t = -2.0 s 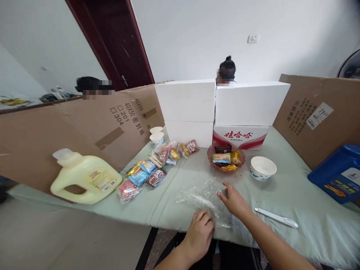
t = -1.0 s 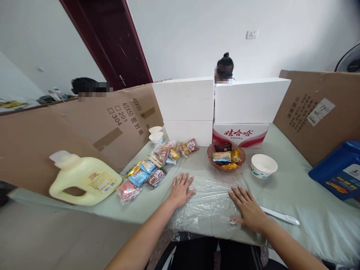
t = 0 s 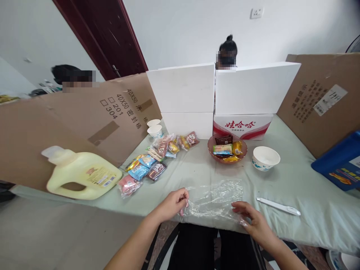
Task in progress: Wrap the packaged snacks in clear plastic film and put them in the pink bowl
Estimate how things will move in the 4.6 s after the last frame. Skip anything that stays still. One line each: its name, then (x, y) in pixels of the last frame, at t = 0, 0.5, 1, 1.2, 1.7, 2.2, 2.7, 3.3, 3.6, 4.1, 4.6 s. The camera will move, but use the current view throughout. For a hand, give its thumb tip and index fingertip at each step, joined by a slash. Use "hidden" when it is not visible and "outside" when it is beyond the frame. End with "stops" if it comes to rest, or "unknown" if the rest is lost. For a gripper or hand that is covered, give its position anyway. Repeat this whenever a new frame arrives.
clear plastic film sheet: (213, 202) (210, 204) (209, 204) (209, 203) (210, 200) (207, 202) (211, 199) (215, 201) (219, 207) (217, 199) (216, 198)
left hand: (188, 202)/(186, 203) (191, 206)/(189, 202) (183, 191)/(184, 192) (184, 190)/(185, 191) (189, 190)/(191, 187) (225, 217)/(227, 195) (232, 220)/(232, 192) (190, 220)/(194, 202) (187, 217)/(192, 219) (190, 192)/(192, 193) (192, 190)/(196, 183)
right hand: (239, 217)/(233, 210) (237, 203)/(235, 203) (235, 194)/(233, 195) (236, 195)/(235, 196) (233, 188)/(233, 184) (239, 198)/(237, 188) (230, 198)/(226, 188) (231, 223)/(227, 201) (250, 234)/(246, 233) (245, 197)/(242, 198) (237, 192)/(238, 186)

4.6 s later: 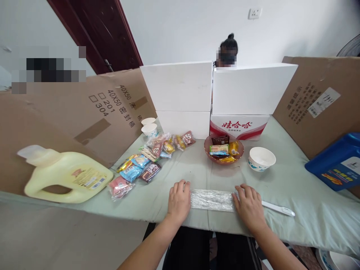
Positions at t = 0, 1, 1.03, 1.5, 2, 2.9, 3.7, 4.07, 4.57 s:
clear plastic film sheet: (212, 200) (234, 222) (236, 223) (233, 210) (228, 206) (227, 212) (227, 205) (226, 195) (222, 195)
left hand: (188, 191)/(191, 185) (229, 218)/(229, 200) (230, 219)/(231, 201) (233, 226)/(240, 209) (217, 203)/(226, 200) (231, 226)/(229, 209) (219, 202)/(226, 202) (219, 203)/(228, 196) (219, 199)/(225, 192)
right hand: (234, 194)/(234, 187) (260, 257)/(250, 252) (259, 262)/(249, 257) (246, 224)/(238, 228) (226, 185)/(225, 186) (221, 196)/(216, 184) (232, 229)/(225, 222) (228, 203)/(223, 203) (226, 187)/(225, 189)

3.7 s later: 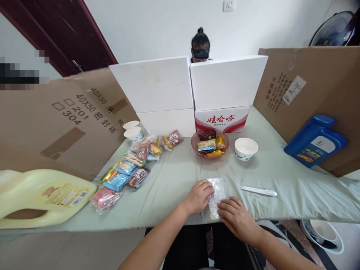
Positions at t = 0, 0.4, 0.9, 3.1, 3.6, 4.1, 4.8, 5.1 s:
clear plastic film sheet: (217, 197) (216, 188) (212, 189) hidden hidden hidden hidden hidden
clear plastic film wrapper: (138, 178) (138, 178) (138, 178) (145, 178) (209, 191) (206, 192) (195, 191) (202, 194)
dark brown snack packet: (138, 178) (138, 178) (138, 178) (145, 178) (209, 191) (206, 192) (198, 190) (195, 193)
white utility knife: (259, 191) (259, 191) (259, 191) (259, 191) (250, 192) (253, 191) (256, 190) (256, 190)
left hand: (209, 196)/(216, 195) (209, 197)/(217, 189) (209, 193)/(214, 185) (142, 182)/(138, 180) (203, 199)/(210, 192) (199, 198)/(197, 185) (180, 191)/(181, 193) (177, 197)/(179, 187)
right hand: (223, 219)/(216, 214) (217, 195)/(213, 196) (215, 181)/(215, 183) unknown

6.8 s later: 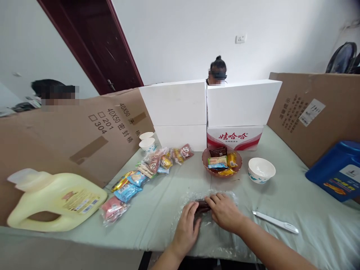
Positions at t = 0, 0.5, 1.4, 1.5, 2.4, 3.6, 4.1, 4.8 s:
clear plastic film wrapper: (209, 223) (216, 220) (210, 222) (211, 226) (209, 234) (208, 229) (206, 237) (219, 233)
dark brown snack packet: (205, 205) (218, 170) (207, 158) stops
left hand: (197, 218)/(199, 204) (200, 220)/(204, 215) (200, 221)/(205, 209) (200, 221)/(200, 204) (204, 216)/(207, 202) (176, 229)/(175, 232) (175, 230)/(174, 236) (196, 230)/(201, 231)
right hand: (210, 214)/(204, 200) (218, 172)/(217, 164) (223, 264)/(213, 238) outside/(228, 249) (212, 231)/(212, 199) (242, 239)/(237, 239) (243, 238)/(235, 220) (217, 217)/(218, 209)

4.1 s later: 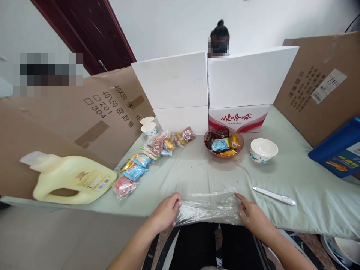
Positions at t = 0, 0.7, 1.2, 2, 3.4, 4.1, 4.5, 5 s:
clear plastic film wrapper: (208, 208) (219, 205) (220, 201) (215, 200) (218, 201) (218, 192) (217, 191) (220, 202)
left hand: (180, 202)/(180, 207) (199, 202)/(203, 203) (200, 202)/(205, 203) (190, 182)/(190, 186) (189, 220)/(194, 212) (192, 184)/(193, 185) (209, 194)/(211, 183) (210, 201)/(208, 189)
right hand: (241, 208)/(234, 194) (218, 191)/(219, 185) (234, 180)/(231, 175) (236, 184)/(235, 184) (247, 225)/(239, 213) (244, 189)/(243, 189) (221, 202)/(219, 186) (249, 227)/(241, 210)

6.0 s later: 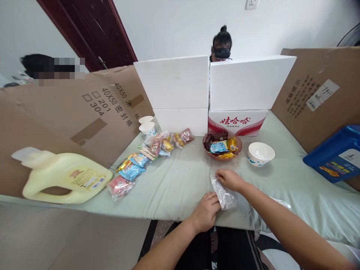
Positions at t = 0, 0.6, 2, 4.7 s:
left hand: (217, 210)/(227, 209) (220, 187)/(221, 188) (215, 190)/(223, 182) (163, 129)/(158, 126)
right hand: (219, 176)/(216, 177) (218, 181)/(215, 177) (226, 204)/(223, 207) unknown

